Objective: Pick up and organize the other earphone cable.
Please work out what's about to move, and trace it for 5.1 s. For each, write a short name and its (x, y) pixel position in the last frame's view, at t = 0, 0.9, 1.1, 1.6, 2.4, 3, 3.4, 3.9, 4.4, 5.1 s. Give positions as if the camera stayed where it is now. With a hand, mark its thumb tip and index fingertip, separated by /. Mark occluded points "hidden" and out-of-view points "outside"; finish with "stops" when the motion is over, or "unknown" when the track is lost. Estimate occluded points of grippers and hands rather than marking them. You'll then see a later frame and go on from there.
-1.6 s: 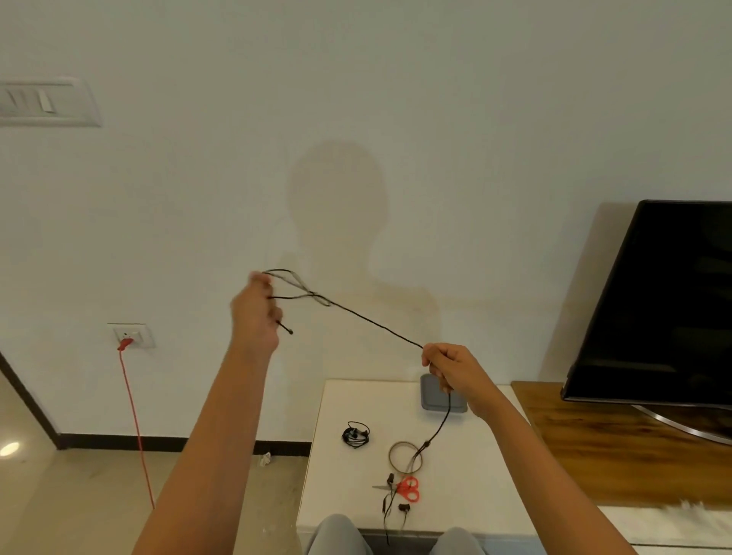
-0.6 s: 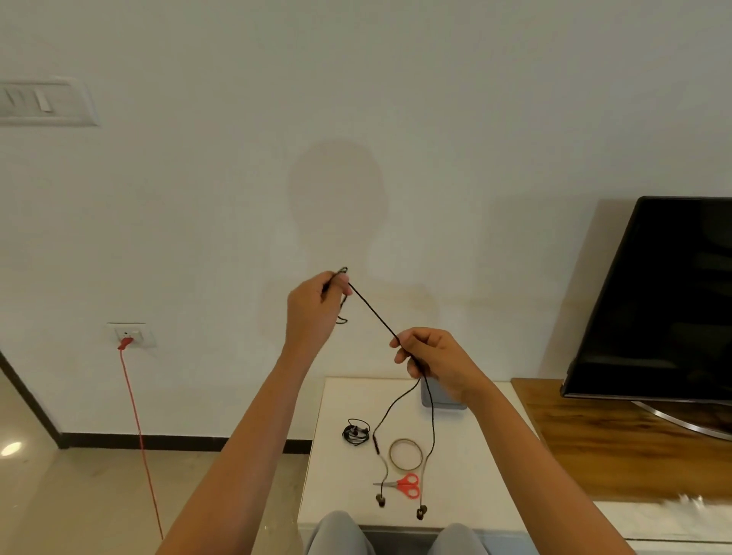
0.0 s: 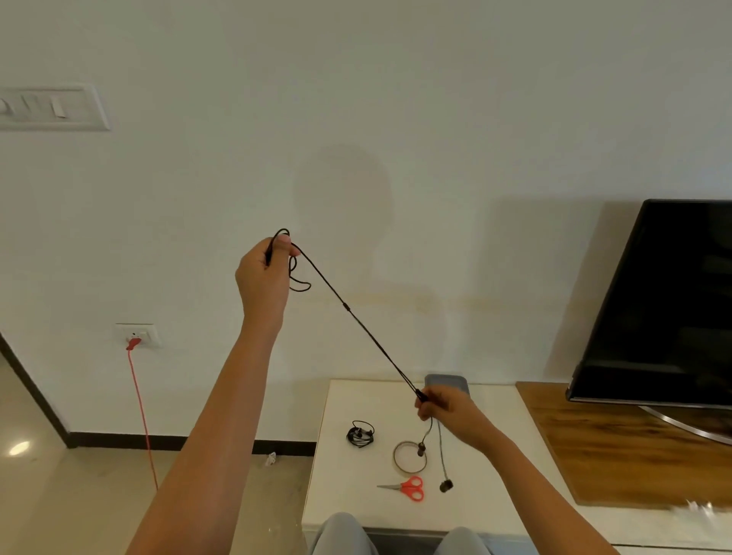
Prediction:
black wired earphones: (347, 307) (388, 351) (386, 375) (426, 375) (439, 403) (399, 414) (399, 407) (412, 419) (425, 376) (410, 350)
left hand: (281, 232)/(297, 253) (387, 312)/(388, 334) (388, 323)/(391, 346) (349, 297)/(361, 318) (365, 295)/(374, 297) (362, 308)/(376, 309) (339, 303)/(360, 297) (358, 317)/(370, 334) (386, 314)/(390, 333) (394, 332)/(406, 356)
right hand: (428, 411)/(420, 413) (407, 378)/(406, 367) (402, 348)/(395, 346) (452, 359)/(462, 338) (410, 349)/(396, 358) (380, 365)/(372, 386) (385, 378)/(377, 399) (401, 355)/(397, 377) (404, 308)/(397, 317) (417, 303)/(416, 322)

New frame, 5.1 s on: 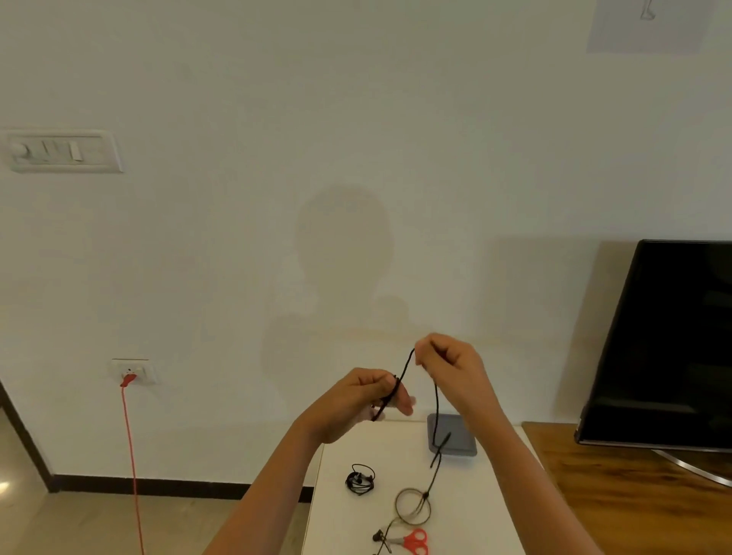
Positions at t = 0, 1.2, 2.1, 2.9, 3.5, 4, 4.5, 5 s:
black wired earphones: (412, 395) (396, 405) (403, 412) (378, 383) (398, 419) (385, 393) (386, 418) (392, 424)
left hand: (396, 375)/(408, 401) (396, 365)/(398, 389) (408, 392)/(418, 415) (370, 348)/(375, 363) (399, 408)/(411, 431) (377, 360)/(381, 378) (394, 396)/(401, 421) (391, 392)/(404, 414)
right hand: (418, 346)/(418, 366) (408, 364)/(400, 377) (425, 354)/(426, 385) (408, 415)/(399, 450) (416, 389)/(415, 412) (397, 424)/(391, 450) (399, 415)/(402, 442) (406, 391)/(402, 401)

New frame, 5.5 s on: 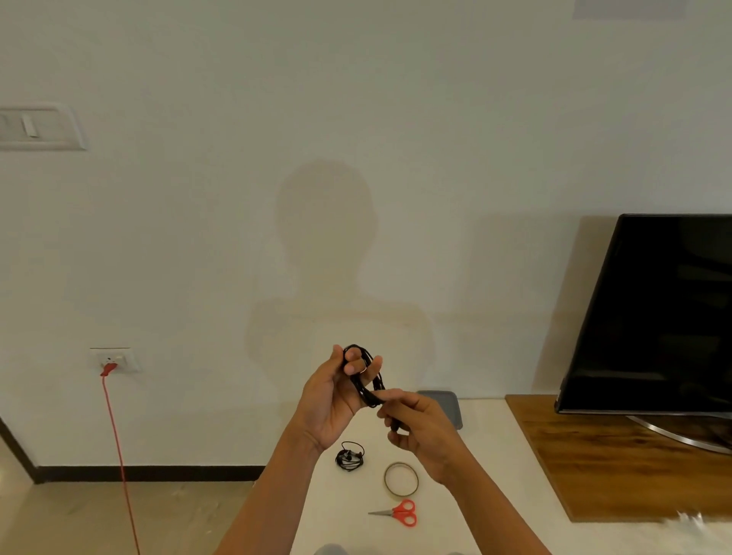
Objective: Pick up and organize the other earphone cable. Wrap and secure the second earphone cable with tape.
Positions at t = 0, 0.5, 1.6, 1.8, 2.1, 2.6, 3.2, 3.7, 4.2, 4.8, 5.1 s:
black wired earphones: (365, 379) (370, 380) (363, 382) (364, 382) (366, 377) (378, 398) (383, 421) (379, 419) (378, 420) (370, 427) (370, 420)
left hand: (341, 344)/(357, 360) (351, 343)/(369, 362) (341, 348)/(339, 387) (345, 353)/(343, 388) (341, 363)/(352, 390) (354, 354)/(384, 369) (379, 379)/(384, 402) (372, 382)/(384, 409) (381, 380)/(381, 405) (362, 409)/(367, 416) (360, 405)/(368, 413)
right hand: (381, 403)/(371, 400) (378, 397)/(387, 392) (373, 371)/(365, 379) (376, 368)/(367, 378) (381, 354)/(373, 369) (380, 372)/(366, 374) (379, 393)/(386, 380) (386, 394)/(387, 393) (390, 397)/(388, 397) (394, 438)/(397, 441) (389, 478)/(398, 479)

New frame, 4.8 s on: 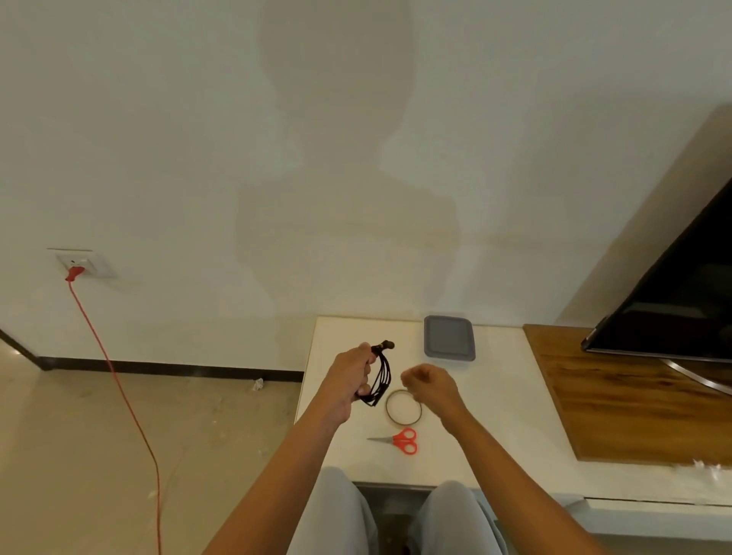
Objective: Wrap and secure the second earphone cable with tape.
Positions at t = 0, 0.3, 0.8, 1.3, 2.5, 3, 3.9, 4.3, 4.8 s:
black wired earphones: (376, 375) (375, 360) (371, 355) (386, 338) (418, 341) (402, 356) (407, 346) (404, 349) (398, 346)
roll of clear tape: (403, 407) (402, 402) (394, 378) (415, 349) (470, 356) (453, 365) (457, 362) (455, 364) (442, 363)
left hand: (367, 353)/(374, 363) (365, 342)/(373, 352) (364, 329)/(371, 349) (403, 303)/(396, 324) (467, 298)/(472, 330) (427, 296)/(447, 324) (435, 297)/(434, 315) (412, 294)/(434, 316) (407, 296)/(428, 314)
right hand: (402, 380)/(405, 382) (391, 409)/(400, 409) (399, 370)/(396, 375) (423, 349)/(410, 352) (476, 350)/(447, 369) (471, 385)/(451, 398) (468, 380)/(456, 409) (486, 414)/(450, 399) (456, 403)/(434, 427)

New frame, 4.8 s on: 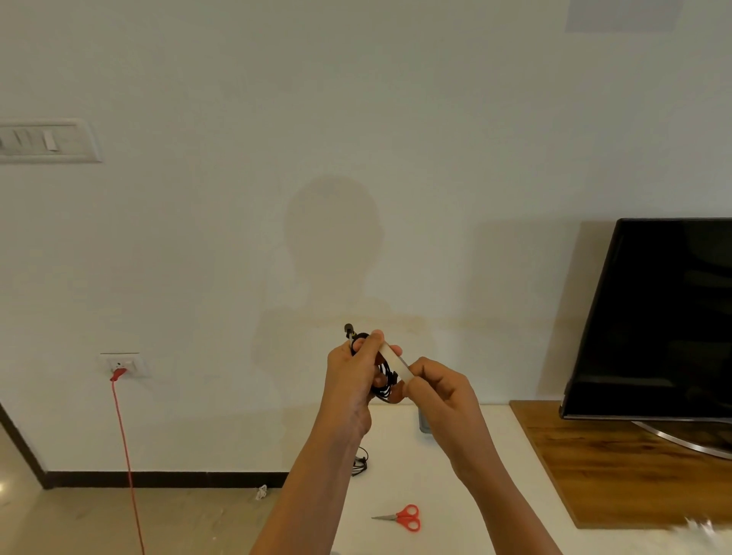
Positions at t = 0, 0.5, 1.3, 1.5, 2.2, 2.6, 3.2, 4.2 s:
black wired earphones: (374, 365) (343, 337) (371, 353) (367, 352) (364, 348) (361, 349) (349, 353) (370, 351)
roll of clear tape: (396, 365) (412, 386) (411, 401) (407, 403) (405, 399) (403, 402) (393, 391) (408, 403)
left hand: (376, 334)/(390, 346) (372, 331)/(359, 360) (395, 354)/(379, 371) (391, 354)/(383, 370) (389, 352)/(383, 366) (391, 357)/(370, 371) (370, 345)/(365, 365) (395, 361)/(374, 373)
right hand: (402, 382)/(391, 395) (427, 372)/(415, 391) (425, 377)/(396, 380) (420, 385)/(390, 380) (420, 386)/(394, 390) (421, 384)/(398, 396) (417, 387)/(393, 396) (415, 383)/(397, 408)

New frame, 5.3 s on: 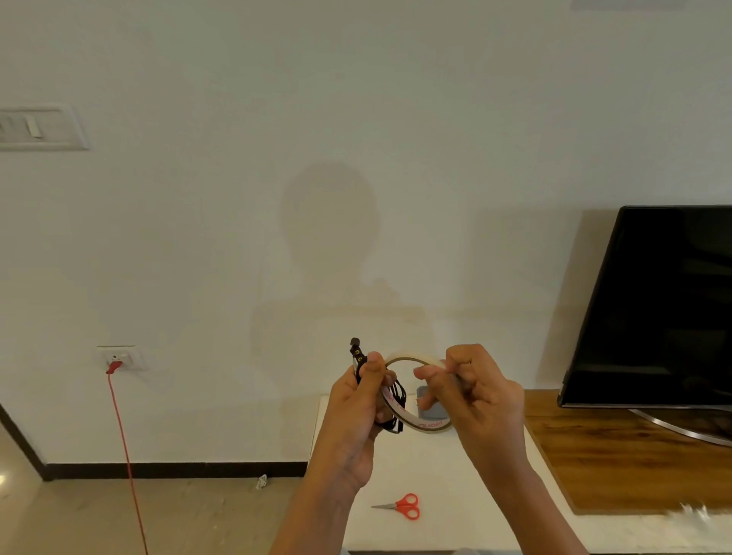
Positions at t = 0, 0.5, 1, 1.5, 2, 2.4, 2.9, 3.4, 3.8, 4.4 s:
black wired earphones: (377, 391) (373, 367) (390, 381) (387, 382) (383, 385) (373, 383) (375, 390) (369, 391) (349, 400) (380, 416)
roll of clear tape: (417, 391) (425, 401) (431, 404) (426, 402) (423, 404) (411, 406) (408, 416) (405, 421) (381, 416) (417, 464)
left hand: (377, 350)/(394, 376) (394, 354)/(392, 377) (401, 358)/(398, 381) (399, 360)/(397, 383) (395, 362)/(394, 385) (386, 356)/(382, 382) (389, 361)/(381, 396) (386, 369)/(374, 391) (356, 375)/(355, 397) (373, 389)/(401, 415)
right hand: (429, 367)/(441, 368) (431, 378)/(443, 374) (426, 376)/(449, 373) (421, 376)/(444, 384) (416, 378)/(438, 379) (440, 364)/(419, 361) (431, 370)/(415, 372) (439, 384)/(430, 391) (457, 403)/(454, 418) (426, 405)/(424, 413)

